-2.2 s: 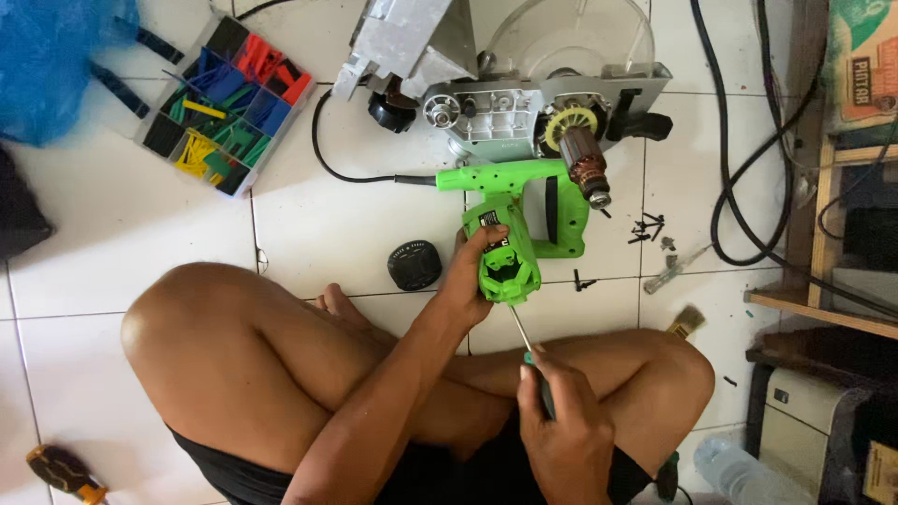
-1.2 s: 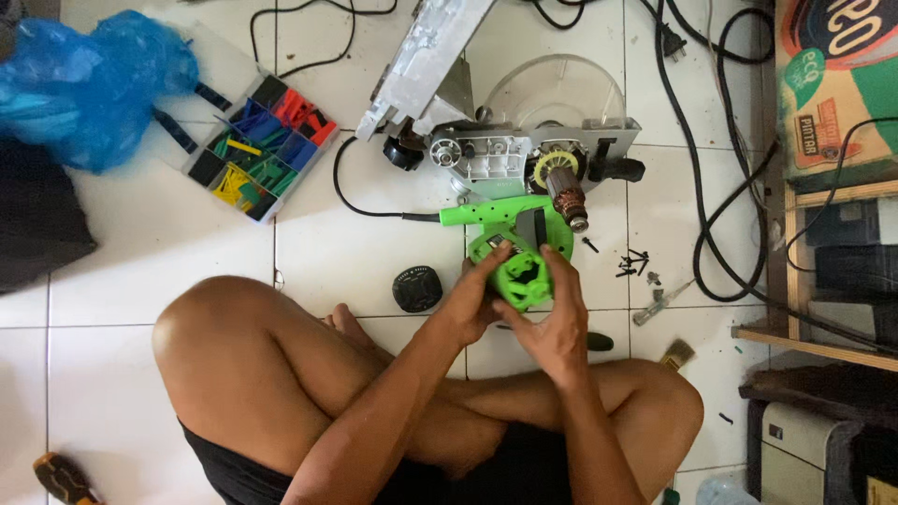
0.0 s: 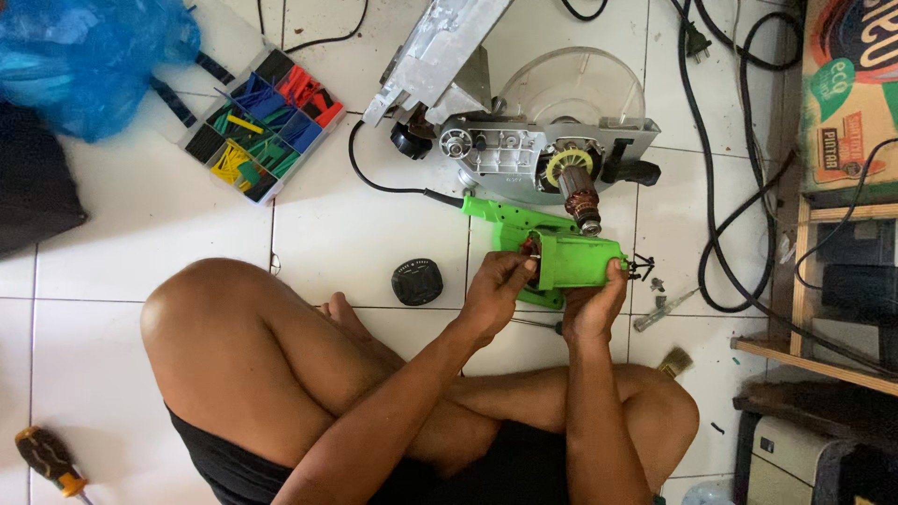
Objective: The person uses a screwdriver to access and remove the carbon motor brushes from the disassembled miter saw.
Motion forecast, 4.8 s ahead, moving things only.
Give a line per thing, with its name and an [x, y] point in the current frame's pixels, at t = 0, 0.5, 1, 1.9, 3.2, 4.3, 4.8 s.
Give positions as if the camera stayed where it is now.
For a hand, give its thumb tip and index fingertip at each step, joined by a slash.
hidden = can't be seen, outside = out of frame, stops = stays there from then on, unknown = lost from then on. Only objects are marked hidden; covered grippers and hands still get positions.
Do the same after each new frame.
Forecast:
green motor housing with copper stator: [572, 261] [579, 255] [574, 242] [568, 240] [566, 270] stops
green saw handle with power cord: [516, 222] [516, 222] [516, 222] [492, 227] [509, 231] stops
left hand: [529, 259]/[536, 268] [517, 267]/[518, 249] [527, 277]/[530, 259] [526, 257]/[524, 241] [537, 263]/[546, 283] stops
right hand: [616, 255]/[605, 245] [632, 248]/[600, 242] [623, 226]/[595, 244] [610, 227]/[588, 251] [612, 252]/[601, 255] stops

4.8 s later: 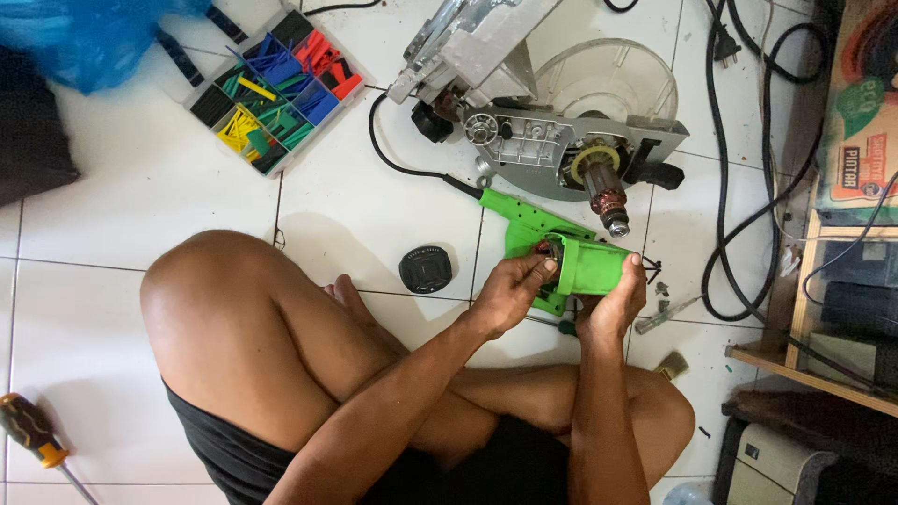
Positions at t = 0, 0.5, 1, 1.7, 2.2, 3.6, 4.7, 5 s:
green motor housing with copper stator: [585, 267] [588, 268] [588, 266] [591, 253] [593, 244] [597, 250] [593, 259] [592, 261]
left hand: [549, 262]/[559, 279] [552, 260]/[564, 277] [553, 260]/[565, 277] [550, 275]/[547, 247] [543, 269]/[542, 245] [540, 264]/[538, 249] [534, 266]/[534, 245] [539, 257]/[534, 241]
right hand: [638, 251]/[623, 255] [638, 251]/[621, 257] [638, 249]/[620, 257] [636, 233]/[602, 263] [643, 222]/[614, 242] [632, 235]/[606, 259] [627, 247]/[600, 265] [626, 251]/[600, 267]

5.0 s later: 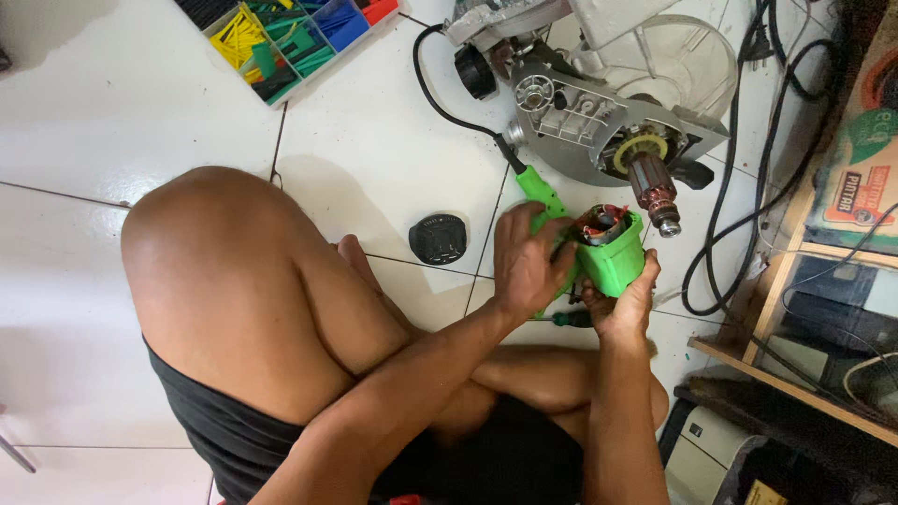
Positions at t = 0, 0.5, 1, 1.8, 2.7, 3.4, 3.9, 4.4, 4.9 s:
green motor housing with copper stator: [610, 248] [609, 249] [608, 249] [610, 264] [601, 262] [610, 262] [611, 261] [596, 257] [595, 259]
left hand: [573, 241]/[571, 224] [569, 247]/[575, 239] [563, 251]/[567, 234] [567, 264]/[565, 238] [604, 306]/[607, 265] [614, 311]/[620, 260] [611, 305]/[617, 256] [605, 280]/[591, 261] [607, 273]/[584, 260]
right hand: [650, 244]/[615, 255] [652, 246]/[619, 255] [651, 245]/[615, 255] [650, 269]/[648, 250] [620, 252]/[618, 244] [641, 252]/[608, 251] [646, 262]/[623, 256] [612, 251]/[624, 257] [639, 264]/[626, 251]

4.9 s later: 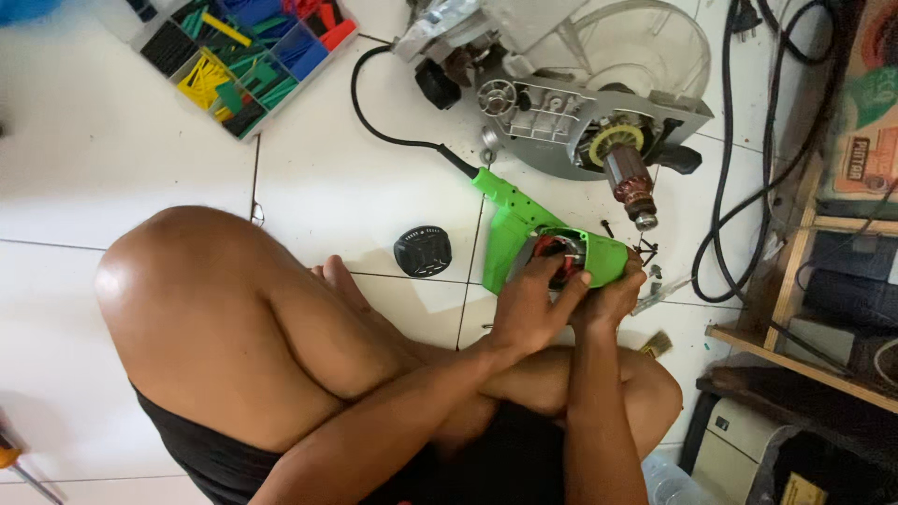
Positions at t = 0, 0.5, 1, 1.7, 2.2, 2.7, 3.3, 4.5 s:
left hand: [588, 275]/[569, 262] [573, 266]/[569, 284] [569, 265]/[568, 289] [567, 260]/[573, 282] [563, 268]/[571, 276] [554, 264]/[565, 283] [568, 267]/[567, 295] [571, 265]/[563, 293]
right hand: [632, 260]/[618, 247] [660, 242]/[616, 255] [633, 238]/[614, 254] [633, 239]/[614, 254] [633, 242]/[615, 254] [636, 244]/[614, 251] [634, 240]/[613, 250] [625, 233]/[607, 248]

